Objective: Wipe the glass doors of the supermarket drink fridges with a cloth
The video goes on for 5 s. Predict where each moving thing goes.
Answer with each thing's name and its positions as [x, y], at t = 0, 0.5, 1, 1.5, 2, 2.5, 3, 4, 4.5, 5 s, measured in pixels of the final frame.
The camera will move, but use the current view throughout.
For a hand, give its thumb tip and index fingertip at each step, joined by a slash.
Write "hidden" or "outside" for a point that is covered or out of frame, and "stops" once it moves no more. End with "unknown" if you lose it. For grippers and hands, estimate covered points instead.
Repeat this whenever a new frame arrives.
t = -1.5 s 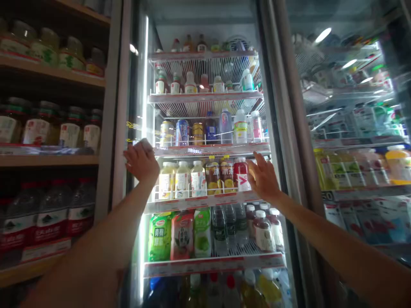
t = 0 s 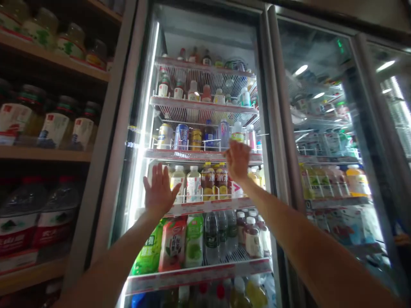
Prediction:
small pale cleaning cloth: [219, 162] [230, 161] [218, 178] [225, 179] [263, 179] [266, 185] [257, 176] [145, 181] [132, 195] [192, 178]
left hand: [179, 183]/[166, 167] [179, 183]/[166, 166] [179, 183]/[166, 167] [179, 184]/[166, 167] [177, 190]/[168, 173] [175, 201]/[169, 182] [174, 201]/[169, 183] [128, 200]/[127, 184] [100, 215]/[99, 196] [141, 218]/[139, 200]

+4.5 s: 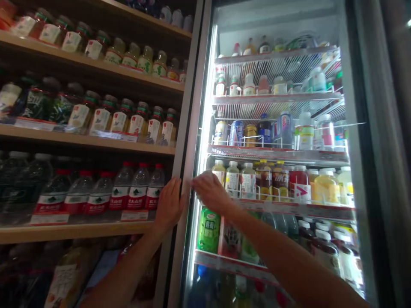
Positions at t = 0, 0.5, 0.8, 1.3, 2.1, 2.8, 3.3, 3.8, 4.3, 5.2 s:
small pale cleaning cloth: [202, 181] [254, 173] [277, 172] [326, 223] [388, 301] [287, 256] [237, 259] [194, 258] [250, 303] [377, 287]
left hand: [183, 194]/[181, 179] [209, 202]/[207, 186] [233, 210]/[231, 193] [259, 229]/[258, 211] [261, 276]/[268, 255] [240, 283]/[246, 262] [203, 288]/[210, 264] [173, 297]/[180, 268] [210, 303]/[216, 276] outside
right hand: [198, 201]/[190, 191] [249, 196]/[240, 180] [272, 201]/[263, 185] [320, 230]/[310, 211] [363, 302]/[365, 281] [297, 287]/[278, 266] [244, 279]/[228, 263] [197, 292]/[185, 278] outside/[239, 298] outside/[364, 287]

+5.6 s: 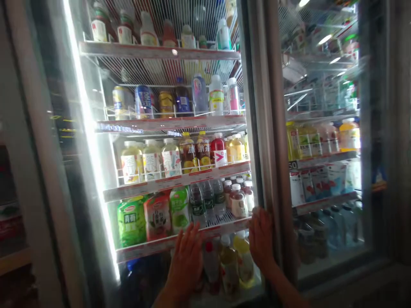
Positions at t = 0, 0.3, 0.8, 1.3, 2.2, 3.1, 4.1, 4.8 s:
small pale cleaning cloth: [261, 215] [259, 183] [195, 200] [180, 184] [87, 179] [203, 133] hidden [194, 129]
left hand: [198, 251]/[205, 234] [176, 236]/[179, 218] [153, 231]/[149, 214] [128, 231]/[118, 214] [68, 236]/[49, 219] [129, 174]/[122, 158] unknown
right hand: [252, 230]/[255, 216] [244, 205]/[249, 191] [201, 209]/[188, 196] [176, 208]/[161, 192] [84, 212]/[62, 202] [210, 138]/[203, 124] [238, 146]/[243, 132] [231, 147]/[236, 132]

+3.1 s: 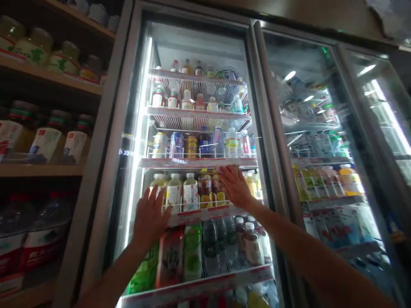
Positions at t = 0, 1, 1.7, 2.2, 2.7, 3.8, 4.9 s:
small pale cleaning cloth: [227, 173] hidden [221, 169] [167, 168] hidden [164, 222] [184, 227]
right hand: [233, 178]/[228, 166] [255, 186]/[259, 173] [249, 186]/[253, 173] [245, 186]/[249, 174] [246, 186]/[250, 174] [237, 205]/[238, 188] [236, 207]/[235, 192]

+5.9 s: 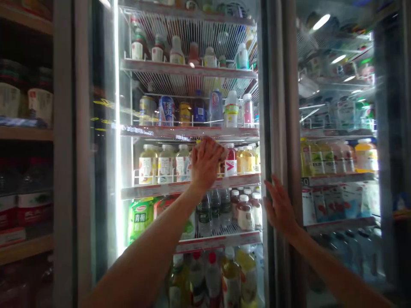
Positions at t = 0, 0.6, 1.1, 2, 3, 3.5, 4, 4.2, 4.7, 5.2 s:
small pale cleaning cloth: [214, 150] [264, 246] [229, 220] [115, 222] [167, 212] [106, 193] [116, 183] [185, 199] [140, 179] [105, 182]
left hand: [221, 172]/[227, 161] [262, 246]/[272, 240] [227, 239]/[237, 232] [120, 247]/[135, 235] [155, 216]/[164, 204] [138, 204]/[138, 189] [141, 195]/[142, 178] [173, 204]/[183, 194] [155, 193]/[159, 180] [134, 192]/[130, 176]
right hand: [264, 200]/[265, 183] [286, 232]/[283, 213] [261, 240]/[255, 222] [215, 264]/[201, 253] [228, 226]/[222, 210] [231, 227]/[225, 210] stops

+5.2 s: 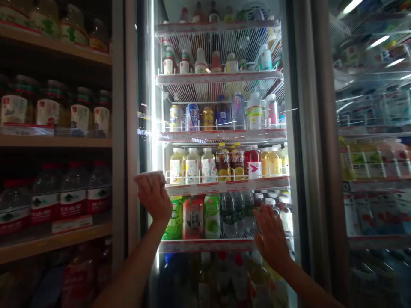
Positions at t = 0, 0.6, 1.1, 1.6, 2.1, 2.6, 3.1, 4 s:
small pale cleaning cloth: [150, 180] [206, 169] [181, 176] [179, 215] [177, 255] [205, 245] [223, 208] [232, 203]
left hand: [171, 189]/[168, 175] [197, 176]/[203, 166] [184, 185]/[188, 174] unknown
right hand: [260, 230]/[257, 212] [260, 230]/[256, 213] [261, 230]/[255, 213] [250, 228]/[241, 212] [257, 246]/[246, 229] [255, 253]/[245, 236] [240, 248]/[230, 231] [244, 218]/[235, 203]

